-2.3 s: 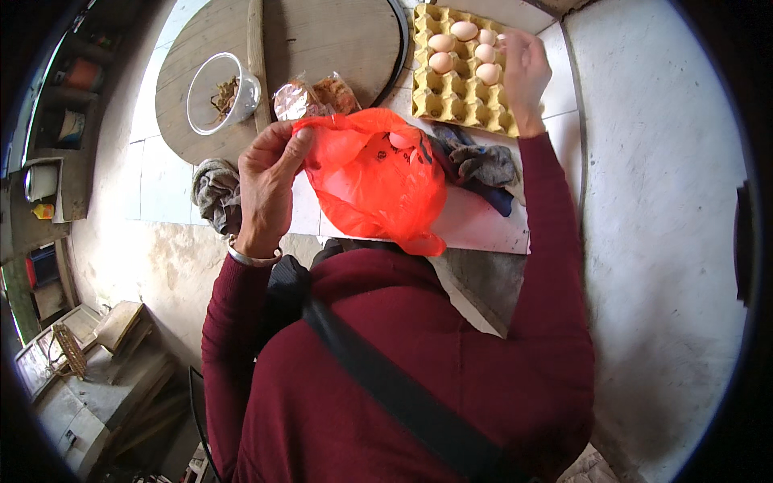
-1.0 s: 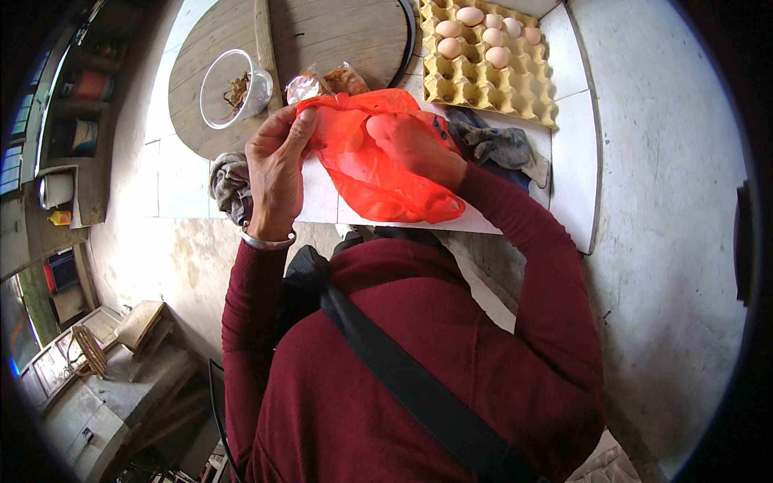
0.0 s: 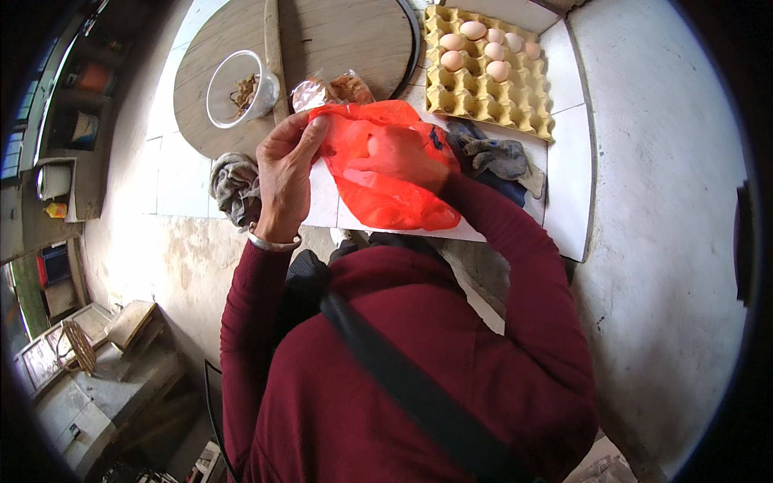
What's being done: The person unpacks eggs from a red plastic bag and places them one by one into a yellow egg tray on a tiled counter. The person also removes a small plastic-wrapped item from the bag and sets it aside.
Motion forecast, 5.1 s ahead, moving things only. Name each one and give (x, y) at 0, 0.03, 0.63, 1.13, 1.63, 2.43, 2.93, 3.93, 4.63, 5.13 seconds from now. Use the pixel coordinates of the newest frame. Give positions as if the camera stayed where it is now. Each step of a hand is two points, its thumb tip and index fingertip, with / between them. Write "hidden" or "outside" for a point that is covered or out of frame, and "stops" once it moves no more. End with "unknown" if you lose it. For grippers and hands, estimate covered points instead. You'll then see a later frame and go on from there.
red plastic bag: (384, 171) (384, 173) (395, 164) (396, 165) (392, 164) (393, 159) (390, 158) (389, 160) (393, 166) (400, 165)
brown egg: hidden hidden (497, 134) (543, 76) (534, 63) stops
brown egg: hidden hidden (482, 99) (533, 66) (528, 66) (519, 66) (480, 45) stops
left hand: (318, 123)/(327, 114) (317, 122)/(326, 114) (323, 119)/(331, 111) (321, 123)/(329, 119) (315, 126)/(323, 119) (322, 117)/(331, 112) (317, 118)/(326, 113) (319, 119)/(328, 114) (341, 122)/(349, 114) (347, 123)/(355, 117)
right hand: (360, 166)/(364, 157) (361, 165)/(366, 155) (509, 91)/(461, 108) (523, 70)/(536, 68) (526, 61)/(534, 70) (524, 69)/(522, 54) (475, 52)/(485, 35) (478, 49)/(476, 39) (413, 152)/(404, 128) (406, 164)/(396, 134)

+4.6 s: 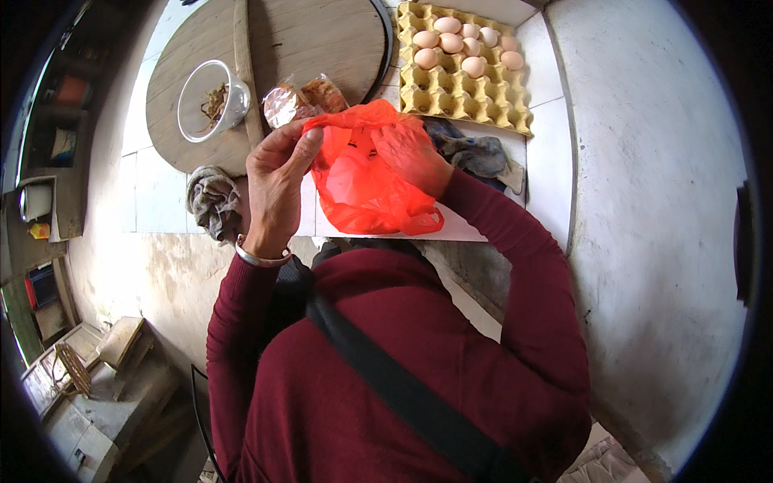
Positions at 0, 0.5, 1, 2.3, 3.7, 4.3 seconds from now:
whitish egg: hidden (373, 153) (483, 62) (492, 56) stops
left hand: (313, 132)/(320, 123) (319, 133)/(327, 126) (304, 139)/(313, 129) (311, 155)/(319, 143) (301, 148)/(310, 138) (316, 156)/(325, 146)
right hand: (389, 155)/(378, 130) (381, 168)/(370, 139) (491, 66)/(490, 53) (361, 180)/(348, 156) (506, 71)/(518, 75) (389, 183)/(375, 175)

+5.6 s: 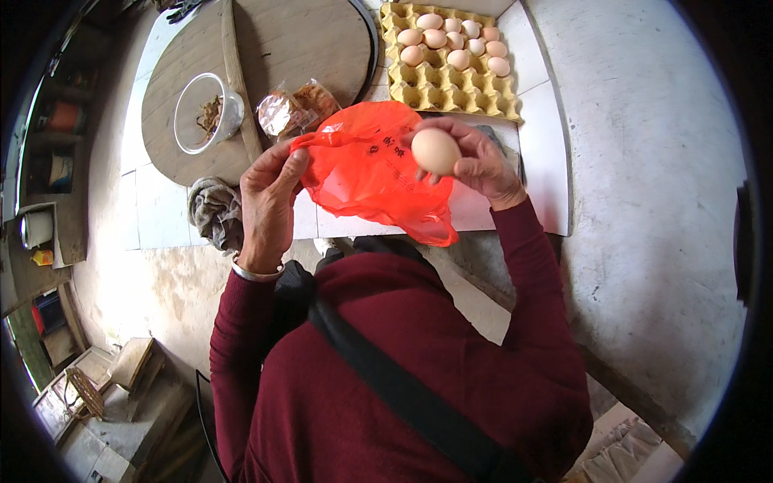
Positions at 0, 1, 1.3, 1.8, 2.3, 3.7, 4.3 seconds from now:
red plastic bag: (372, 167) (376, 169) (374, 173) (373, 166) (380, 169) (377, 171) (334, 190)
brown egg: (435, 151) (480, 61) stops
large brown egg: hidden hidden hidden hidden hidden (385, 197) (474, 75)
pale cream egg: hidden hidden hidden hidden hidden (413, 214) (482, 114)
left hand: (300, 153)/(309, 141) (293, 157)/(303, 147) (302, 160)/(310, 149) (322, 180)/(330, 167) (331, 183)/(338, 167) (280, 141)/(288, 133) (273, 181)/(282, 178)
right hand: (458, 166)/(422, 124) (486, 67)/(477, 49) (438, 94)/(435, 94) (386, 208)/(372, 187) (361, 199)/(348, 183) (396, 179)/(375, 212) (494, 79)/(463, 78)

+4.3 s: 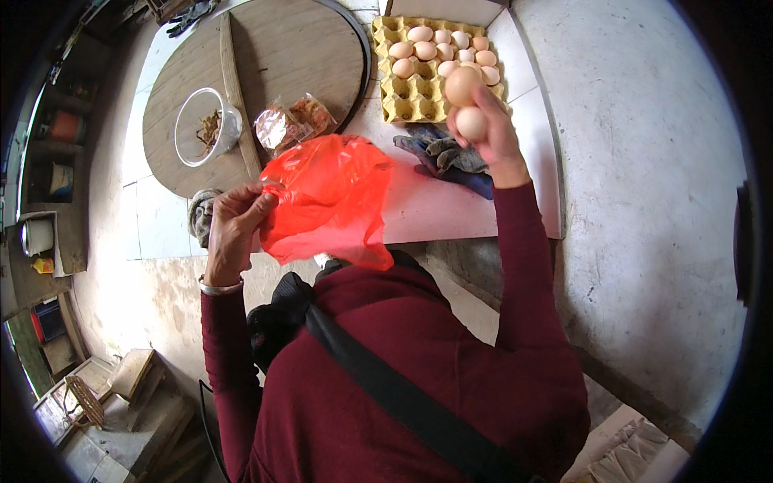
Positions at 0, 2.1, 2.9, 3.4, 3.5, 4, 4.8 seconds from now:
large brown egg: (463, 86) (427, 68) stops
pale cream egg: (471, 123) (501, 93) (424, 27) (399, 28) (393, 32) (389, 33) (396, 33)
left hand: (271, 191)/(279, 188) (299, 197)/(306, 194) (290, 212)/(297, 209) unknown
right hand: (481, 88)/(452, 89) (494, 94)/(512, 85) (421, 30)/(430, 20) (399, 31)/(399, 18) (394, 34)/(393, 22) (389, 35)/(389, 20) (490, 62)/(492, 49)

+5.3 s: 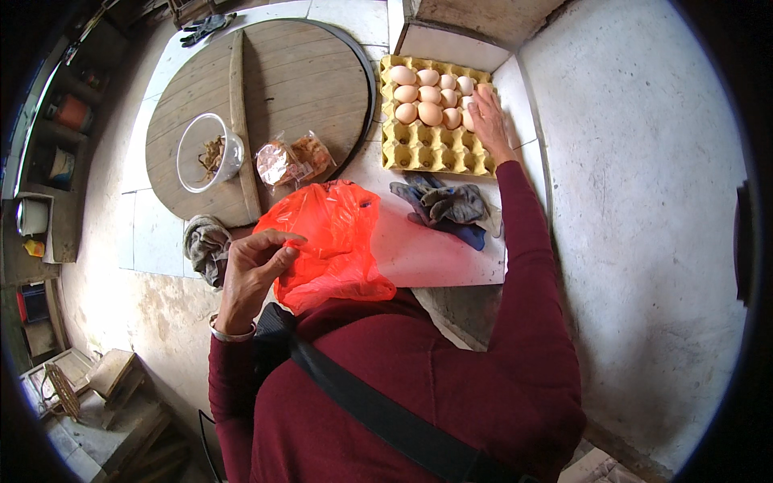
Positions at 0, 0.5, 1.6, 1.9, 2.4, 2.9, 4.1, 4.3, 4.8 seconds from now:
right hand: (471, 106)/(475, 91) (449, 107)/(452, 88) (409, 110)/(409, 90) (407, 108)/(408, 90) (404, 106)/(407, 94) (404, 108)/(409, 94) (410, 86)/(434, 67) (427, 82)/(449, 72) (355, 141)/(354, 130)

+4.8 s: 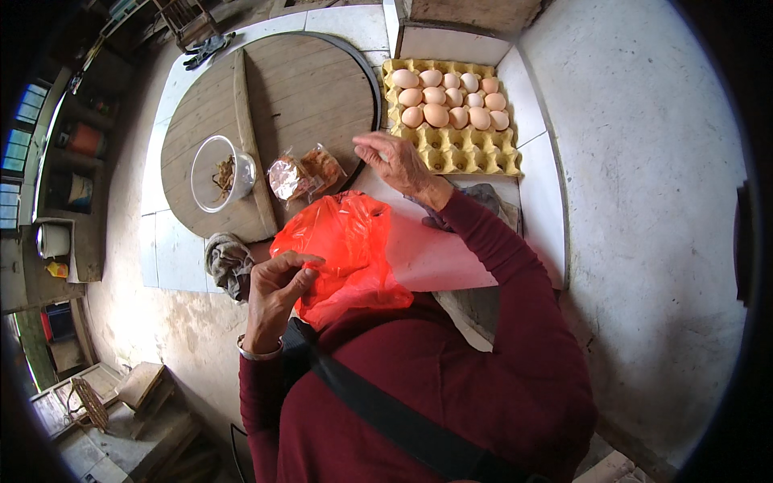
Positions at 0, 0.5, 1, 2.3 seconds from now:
red plastic bag: (342, 256) (333, 264) (325, 272) (260, 290)
plastic-wrapped food packet: (306, 173) (306, 173) (300, 173) (295, 189)
left hand: (312, 269)/(319, 264) (315, 276)/(321, 273) (285, 277)/(291, 277) (179, 324)/(196, 281)
right hand: (360, 151)/(359, 140) (393, 100)/(384, 92) (287, 184)/(304, 150) (314, 250)/(304, 238)

